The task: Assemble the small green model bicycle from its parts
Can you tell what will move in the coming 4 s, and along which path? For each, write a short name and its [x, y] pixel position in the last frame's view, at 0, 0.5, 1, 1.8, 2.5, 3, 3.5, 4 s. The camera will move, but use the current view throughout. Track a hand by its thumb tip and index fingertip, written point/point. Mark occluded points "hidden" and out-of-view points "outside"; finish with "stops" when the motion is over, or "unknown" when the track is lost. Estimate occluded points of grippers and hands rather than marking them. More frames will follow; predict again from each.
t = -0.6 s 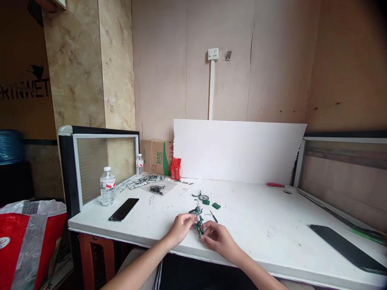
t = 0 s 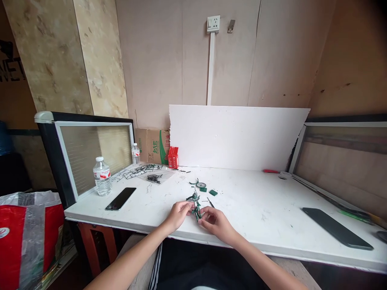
small green model bicycle frame: [195, 205] [198, 203] [197, 195] [196, 181] [191, 182] stops
left hand: [194, 203]/[197, 206] [198, 211]/[197, 203] [198, 204]/[196, 198] [199, 182]/[196, 182] [193, 185]/[192, 182] [194, 185]/[192, 183] unknown
right hand: [200, 220]/[199, 216] [201, 216]/[201, 211] [202, 207]/[200, 204] [199, 189]/[197, 187] [202, 189]/[199, 189] [216, 184]/[212, 182] [212, 186]/[208, 185] [208, 187]/[204, 187]

